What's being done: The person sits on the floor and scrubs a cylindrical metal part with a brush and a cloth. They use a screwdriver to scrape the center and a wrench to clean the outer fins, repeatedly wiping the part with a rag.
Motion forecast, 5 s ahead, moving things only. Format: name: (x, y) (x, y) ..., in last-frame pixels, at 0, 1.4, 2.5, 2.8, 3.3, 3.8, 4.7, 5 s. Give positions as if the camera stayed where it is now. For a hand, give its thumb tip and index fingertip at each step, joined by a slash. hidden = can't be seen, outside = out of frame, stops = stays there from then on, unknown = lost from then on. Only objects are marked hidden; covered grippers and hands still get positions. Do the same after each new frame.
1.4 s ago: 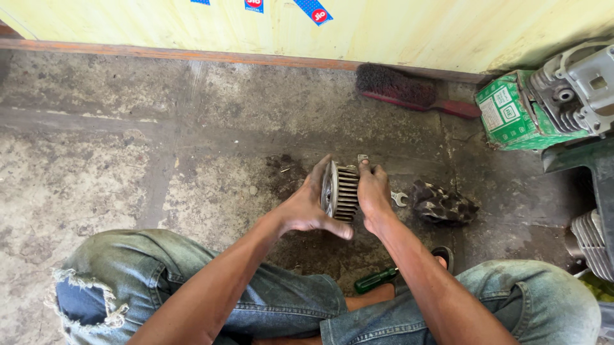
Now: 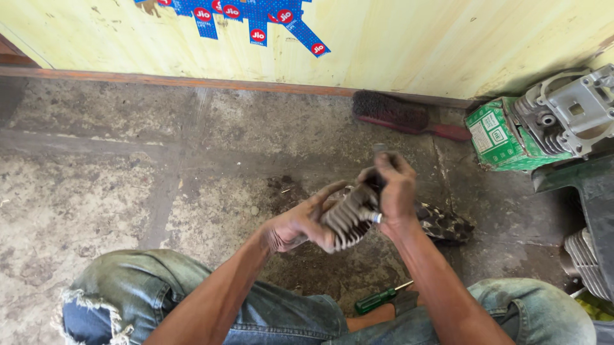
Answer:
finned metal cylinder head: (350, 217) (325, 204) (338, 203) (341, 200) (339, 200) (338, 200) (337, 197) (340, 201)
flat metal scraper blade: hidden (364, 154) (364, 170) (362, 174) (364, 172) (371, 175) (368, 172) (372, 180)
left hand: (331, 249)/(347, 184) (312, 224)/(333, 170) (335, 232)/(326, 165) (339, 237)/(331, 166) (340, 235)/(329, 162) (342, 244)/(330, 161) (344, 239)/(325, 157) (344, 243)/(331, 162)
right hand: (380, 158)/(372, 162) (359, 159)/(357, 152) (356, 166)/(363, 166) (350, 172)/(355, 172) (358, 171)/(366, 172) (361, 176)/(366, 172) (368, 171)/(377, 176) (364, 176)/(368, 178)

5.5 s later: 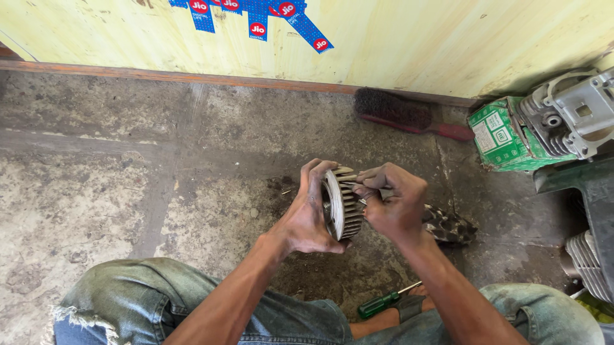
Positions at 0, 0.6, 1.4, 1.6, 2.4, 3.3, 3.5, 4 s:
finned metal cylinder head: (342, 202) (325, 187) (319, 176) (321, 178) (323, 180) (328, 187) (329, 187) (322, 184)
flat metal scraper blade: (366, 185) (360, 185) (357, 172) (357, 172) (355, 174) (351, 184) (356, 184) (356, 177)
left hand: (344, 248)/(333, 161) (336, 227)/(314, 146) (337, 209)/(298, 148) (340, 212)/(301, 149) (338, 212)/(304, 150) (336, 224)/(316, 157) (337, 225)/(314, 157) (335, 220)/(305, 154)
right hand: (361, 180)/(368, 184) (371, 186)/(364, 178) (361, 172)/(361, 171) (361, 172)/(362, 171) (353, 175)/(358, 170) (346, 183)/(348, 180) (355, 180)/(357, 178) (353, 177)/(358, 172)

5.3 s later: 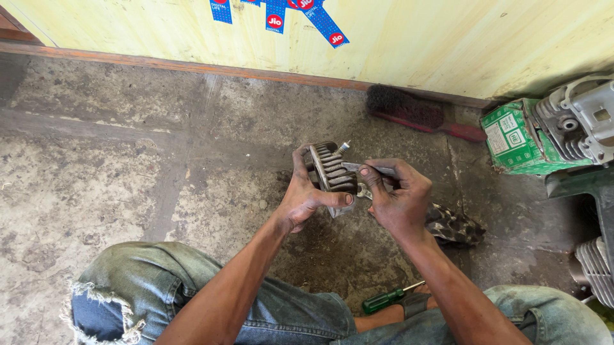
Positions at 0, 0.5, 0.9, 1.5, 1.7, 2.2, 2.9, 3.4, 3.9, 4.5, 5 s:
flat metal scraper blade: (367, 169) (368, 170) (369, 175) (383, 168) (370, 171) (357, 178) (357, 182) (368, 171) (359, 180) (365, 175) (369, 169)
left hand: (348, 200)/(312, 144) (348, 203)/(314, 141) (345, 209)/(320, 148) (343, 210)/(321, 152) (347, 207)/(323, 151) (348, 216)/(325, 149) (343, 215)/(326, 150) (343, 203)/(314, 153) (345, 208)/(318, 148) (343, 203)/(315, 151) (339, 202)/(311, 155)
right hand: (366, 170)/(370, 165) (365, 171)/(370, 165) (362, 174)/(368, 168) (383, 167)/(387, 163) (368, 173)/(372, 166) (352, 183)/(356, 178) (354, 178)/(353, 176) (365, 171)/(369, 166) (356, 174)/(360, 171) (362, 175)/(367, 172) (369, 171)/(371, 167)

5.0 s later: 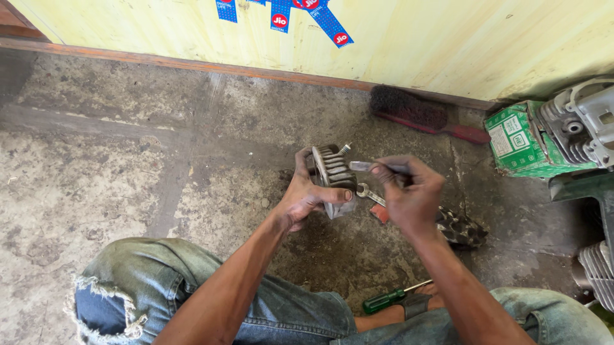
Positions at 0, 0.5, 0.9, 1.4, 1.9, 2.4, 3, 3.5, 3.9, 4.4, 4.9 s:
flat metal scraper blade: (373, 167) (377, 179) (368, 184) (371, 175) (383, 160) (365, 170) (362, 175) (361, 177) (372, 170) (366, 170) (370, 174)
left hand: (343, 199)/(315, 153) (346, 209)/(325, 132) (343, 214)/(329, 136) (347, 200)/(312, 129) (347, 191)/(304, 136) (351, 197)/(316, 142) (350, 199)/(315, 149) (359, 207)/(323, 151) (354, 201)/(315, 151) (352, 207)/(318, 154) (356, 204)/(314, 146)
right hand: (373, 169)/(376, 165) (382, 175)/(380, 173) (373, 182)/(371, 181) (372, 170)/(374, 170) (377, 165)/(381, 164) (373, 168)/(377, 165) (359, 174)/(362, 169) (368, 168)/(368, 167) (381, 163)/(381, 161) (373, 164)/(372, 165) (374, 170)/(373, 167)

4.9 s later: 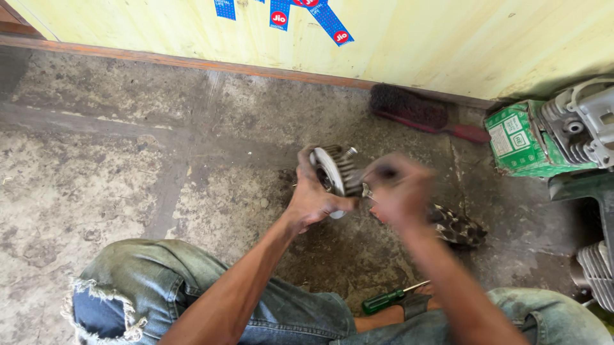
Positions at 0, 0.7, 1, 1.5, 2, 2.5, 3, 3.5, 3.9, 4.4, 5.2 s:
finned metal cylinder head: (335, 174) (327, 172) (329, 173) (330, 175) (331, 174) (337, 172) (331, 169) (332, 172) (335, 179) (332, 193) (319, 205)
flat metal scraper blade: (370, 174) (375, 167) (389, 159) (373, 171) (361, 188) (385, 167) (406, 157) (406, 152) (380, 177) (395, 227) (375, 243)
left hand: (356, 204)/(313, 145) (349, 198)/(304, 148) (354, 199)/(308, 146) (355, 200)/(309, 147) (351, 202)/(311, 147) (359, 205)/(312, 144) (356, 202)/(307, 138) (354, 210)/(311, 139) (351, 215)/(321, 140) (346, 232)/(330, 150) (314, 170)/(294, 196)
right hand: (374, 170)/(373, 167) (386, 162)/(383, 161) (391, 162)/(388, 160) (383, 165)/(382, 163) (365, 174)/(361, 172) (375, 167)/(375, 163) (386, 161)/(389, 154) (382, 162)/(383, 156) (380, 170)/(377, 162) (379, 224)/(376, 211) (428, 222)/(440, 200)

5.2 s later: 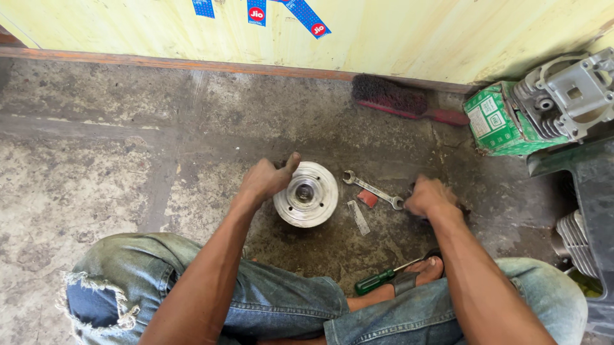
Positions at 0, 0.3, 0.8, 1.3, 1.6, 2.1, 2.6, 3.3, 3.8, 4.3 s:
open-ended steel wrench: (373, 190) (368, 192) (334, 186) (313, 183) (323, 162) (320, 184) (320, 193) (335, 152) (323, 189) (321, 199)
left hand: (298, 160)/(281, 187) (298, 165)/(288, 184) (298, 164)/(284, 187) (297, 162)/(290, 192) (294, 162)/(290, 194) (293, 165)/(288, 192) (296, 164)/(287, 190) (292, 167)/(293, 200) (295, 165)/(286, 190) (291, 168)/(291, 199)
right hand: (409, 205)/(419, 184) (390, 207)/(381, 190) (352, 202)/(359, 193) (351, 204)/(347, 191) (355, 192)/(352, 190) (348, 212)/(342, 208) (340, 219)/(341, 211) (361, 194)/(360, 191) (355, 212)/(350, 208) (339, 214)/(336, 207)

